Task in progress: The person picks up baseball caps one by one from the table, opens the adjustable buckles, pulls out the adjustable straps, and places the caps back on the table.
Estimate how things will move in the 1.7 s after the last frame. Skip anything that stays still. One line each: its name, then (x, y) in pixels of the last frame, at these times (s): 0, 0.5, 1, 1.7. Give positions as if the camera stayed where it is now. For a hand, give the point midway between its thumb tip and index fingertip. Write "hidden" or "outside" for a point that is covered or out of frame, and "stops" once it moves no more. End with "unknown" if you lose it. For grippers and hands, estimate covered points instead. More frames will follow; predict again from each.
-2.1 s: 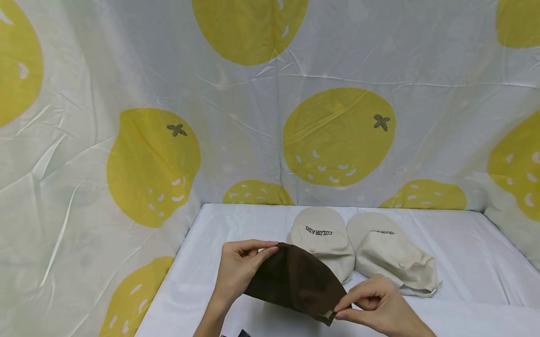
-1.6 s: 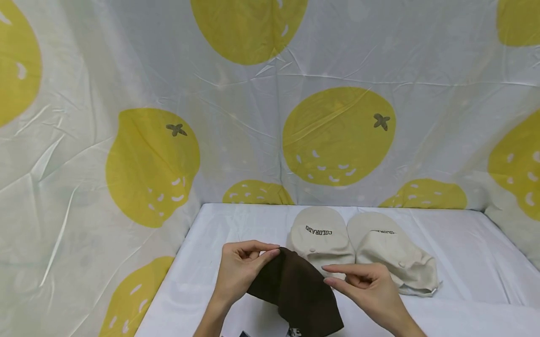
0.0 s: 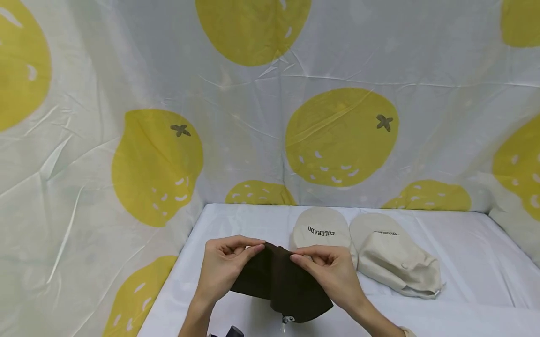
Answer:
dark brown baseball cap: (282, 281) (271, 254) (262, 229) (260, 216)
left hand: (259, 248) (246, 227) (241, 204) (242, 191)
right hand: (287, 258) (273, 231) (265, 211) (263, 196)

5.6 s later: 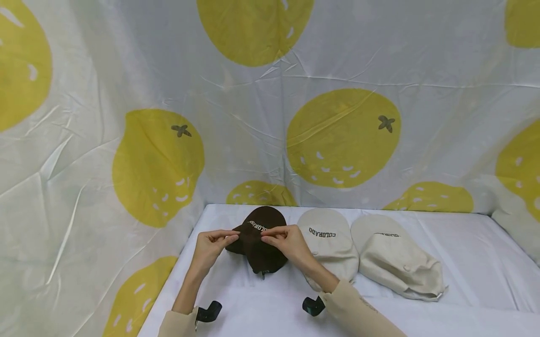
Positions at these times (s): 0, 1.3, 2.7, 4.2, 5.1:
left hand: (232, 235) (283, 234) (300, 254) (304, 259) (305, 255)
right hand: (256, 238) (301, 237) (330, 252) (326, 258) (331, 256)

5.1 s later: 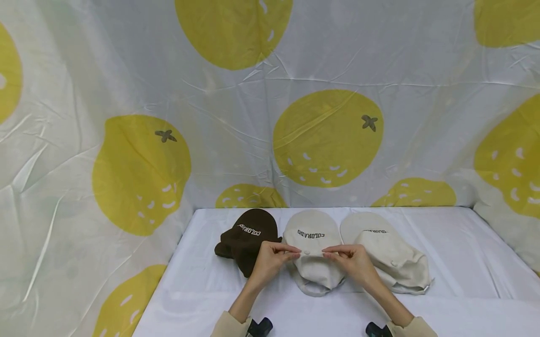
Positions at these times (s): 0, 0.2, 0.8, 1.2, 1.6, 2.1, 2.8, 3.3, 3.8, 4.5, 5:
beige baseball cap: (314, 253) (314, 256) (314, 268) (315, 278) (313, 286) (313, 291) (312, 290) (310, 286) (307, 280) (304, 275) (302, 273)
left hand: (295, 256) (295, 254) (294, 251) (296, 252) (295, 254) (294, 253) (294, 252) (291, 248) (285, 242) (281, 239) (280, 239)

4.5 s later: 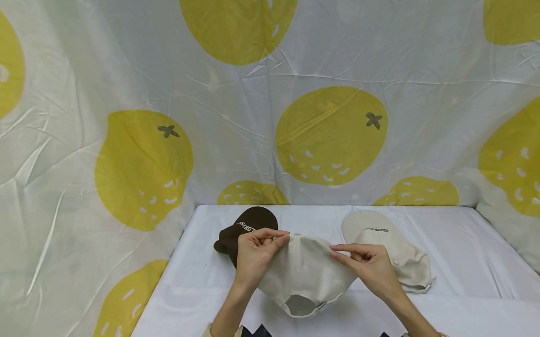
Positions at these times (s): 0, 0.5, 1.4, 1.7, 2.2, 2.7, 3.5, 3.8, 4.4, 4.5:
beige baseball cap: (306, 272) (304, 271) (309, 275) (310, 275) (318, 266) (314, 258) (315, 253) stops
left hand: (284, 237) (282, 236) (282, 238) (282, 238) (297, 249) (327, 279) (341, 290) stops
right hand: (327, 254) (328, 257) (333, 257) (333, 254) (335, 247) (339, 242) (341, 239) stops

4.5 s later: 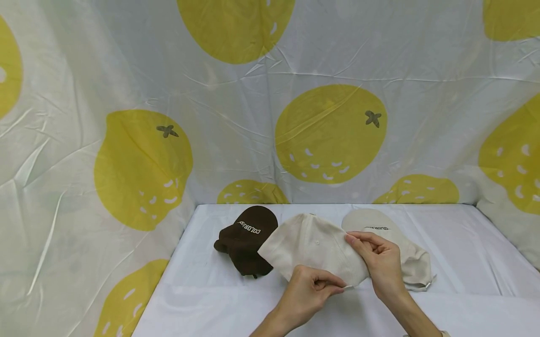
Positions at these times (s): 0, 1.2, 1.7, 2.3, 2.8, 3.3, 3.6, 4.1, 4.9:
beige baseball cap: (315, 251) (315, 248) (311, 243) (306, 241) stops
left hand: (341, 290) (335, 283) (331, 263) (322, 250) (319, 248) (316, 254) (317, 252) (329, 248) (329, 257)
right hand: (342, 237) (343, 235) (343, 237) (337, 259) stops

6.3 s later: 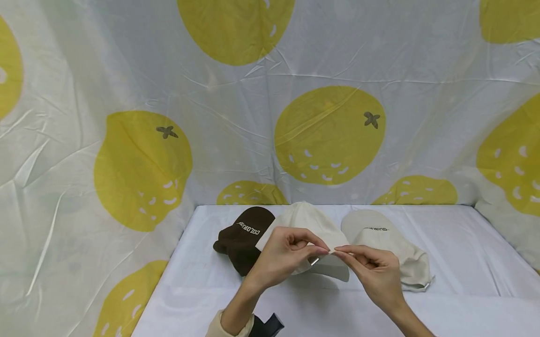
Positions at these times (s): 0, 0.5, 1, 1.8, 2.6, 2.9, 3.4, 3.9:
left hand: (321, 253) (313, 249) (305, 247) (301, 244) (271, 231) (262, 232) (267, 234) (267, 233)

